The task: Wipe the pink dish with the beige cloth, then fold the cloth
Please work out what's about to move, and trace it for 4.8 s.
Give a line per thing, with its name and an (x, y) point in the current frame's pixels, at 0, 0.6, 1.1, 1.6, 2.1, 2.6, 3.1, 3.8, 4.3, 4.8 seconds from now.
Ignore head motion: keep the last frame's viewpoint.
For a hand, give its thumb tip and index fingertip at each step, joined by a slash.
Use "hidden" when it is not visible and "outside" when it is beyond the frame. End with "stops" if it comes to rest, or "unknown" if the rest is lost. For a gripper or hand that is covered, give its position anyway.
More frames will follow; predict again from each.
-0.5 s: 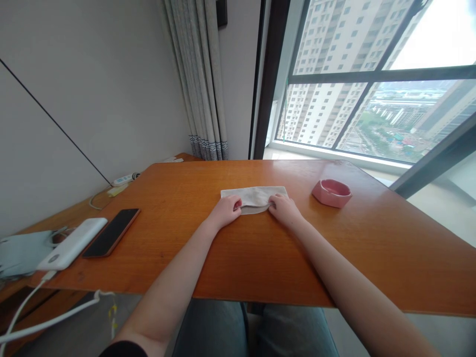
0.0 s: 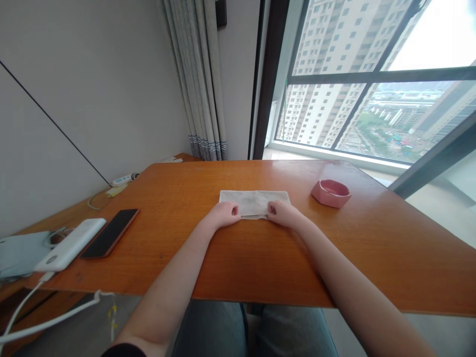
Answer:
beige cloth: (254, 203) (256, 204) (246, 201) (253, 203) (248, 200) (250, 208) (253, 209) (255, 213) (307, 212) (324, 218)
left hand: (239, 215)/(235, 218) (232, 207)/(227, 207) (218, 189)/(213, 182) (259, 212)/(264, 212) (256, 203)/(261, 200) (260, 210)/(268, 203) (270, 230)/(273, 213) (249, 213)/(246, 200) (253, 217)/(252, 203) unknown
right hand: (268, 214)/(271, 214) (252, 215)/(261, 219) (243, 218)/(244, 207) (243, 223)/(238, 217) (252, 218)/(251, 209) (267, 203)/(267, 207) (275, 197)/(272, 199) (262, 203)/(267, 193) (313, 199)/(318, 180) unknown

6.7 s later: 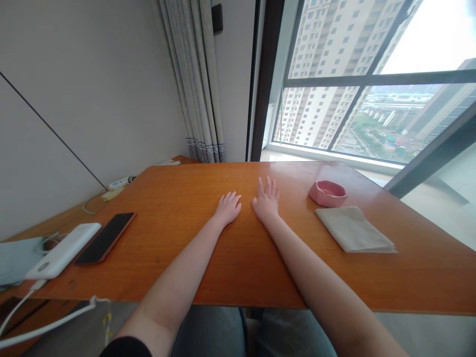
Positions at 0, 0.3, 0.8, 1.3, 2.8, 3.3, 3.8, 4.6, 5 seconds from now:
beige cloth: (353, 230) (353, 230) (353, 230) (353, 230) (353, 230) (355, 225) (230, 223) (145, 236) (137, 237)
pink dish: (328, 193) (328, 193) (318, 185) (249, 195) (156, 200) stops
left hand: (240, 204)/(240, 197) (240, 204)/(240, 196) (240, 204)/(240, 197) (248, 211)/(250, 201) (168, 207)/(159, 202) (176, 199)/(172, 189) (233, 219)/(234, 213) (133, 234)/(126, 224) (214, 206)/(217, 203)
right hand: (259, 199)/(262, 179) (306, 192)/(310, 180) (304, 188)/(309, 188) (245, 209)/(247, 208) (246, 215)/(244, 206) (331, 228)/(334, 226) (247, 216)/(242, 216) (264, 213)/(262, 214) (249, 205)/(247, 203)

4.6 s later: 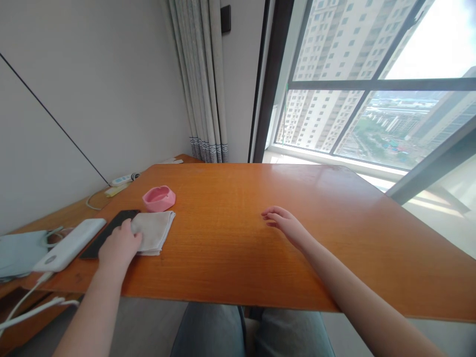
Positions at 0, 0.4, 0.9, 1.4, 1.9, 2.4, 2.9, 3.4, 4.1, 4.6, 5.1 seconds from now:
pink dish: (159, 198) (159, 198) (159, 198) (159, 198) (159, 198) (159, 198) (159, 198) (200, 198) (252, 197) (249, 201) (248, 201)
left hand: (138, 231)/(131, 221) (218, 206)/(221, 204) (247, 206)/(251, 207) (249, 208)/(253, 208) (249, 207)/(254, 206) (252, 211)/(255, 208) (172, 191)/(164, 185) unknown
right hand: (267, 215)/(265, 216) (253, 207)/(250, 204) (242, 201)/(240, 198) (243, 201)/(241, 199) (245, 199)/(242, 201) (247, 197)/(243, 202) (246, 198)/(241, 206) (244, 202)/(242, 205) (258, 192)/(256, 187) (258, 196)/(254, 190) (258, 196)/(254, 191)

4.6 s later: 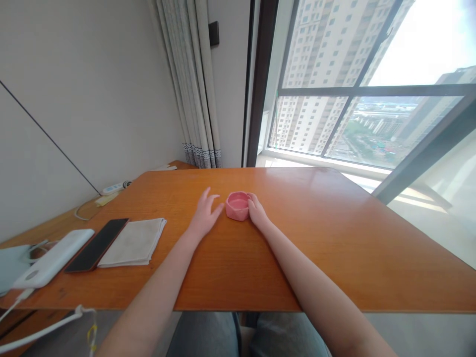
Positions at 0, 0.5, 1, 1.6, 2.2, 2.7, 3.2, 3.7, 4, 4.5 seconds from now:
beige cloth: (135, 242) (141, 241) (176, 227) (243, 201) (241, 204) stops
pink dish: (239, 205) (238, 205) (237, 206) (236, 205) (234, 203) (233, 200) (232, 197) stops
left hand: (220, 208)/(218, 199) (131, 243)/(119, 243) unknown
right hand: (249, 199)/(245, 193) (249, 199)/(245, 194) (249, 195)/(248, 191) (249, 191)/(244, 193) (234, 220)/(234, 211) (232, 212)/(230, 208) stops

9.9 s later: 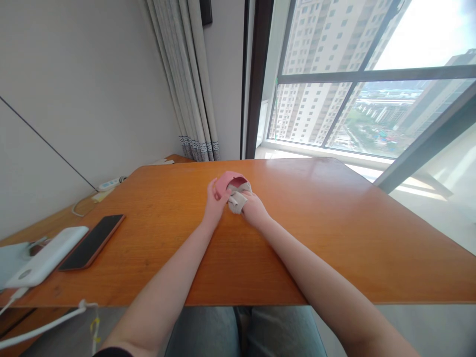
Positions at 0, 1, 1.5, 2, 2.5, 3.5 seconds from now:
pink dish: (231, 185) (230, 190) (235, 198) (219, 196) (228, 190) (227, 195)
left hand: (231, 192)/(221, 181) (227, 191)/(222, 192) (231, 193)/(232, 191) (222, 186)/(223, 182) (217, 183)/(234, 187) (216, 182)/(234, 188)

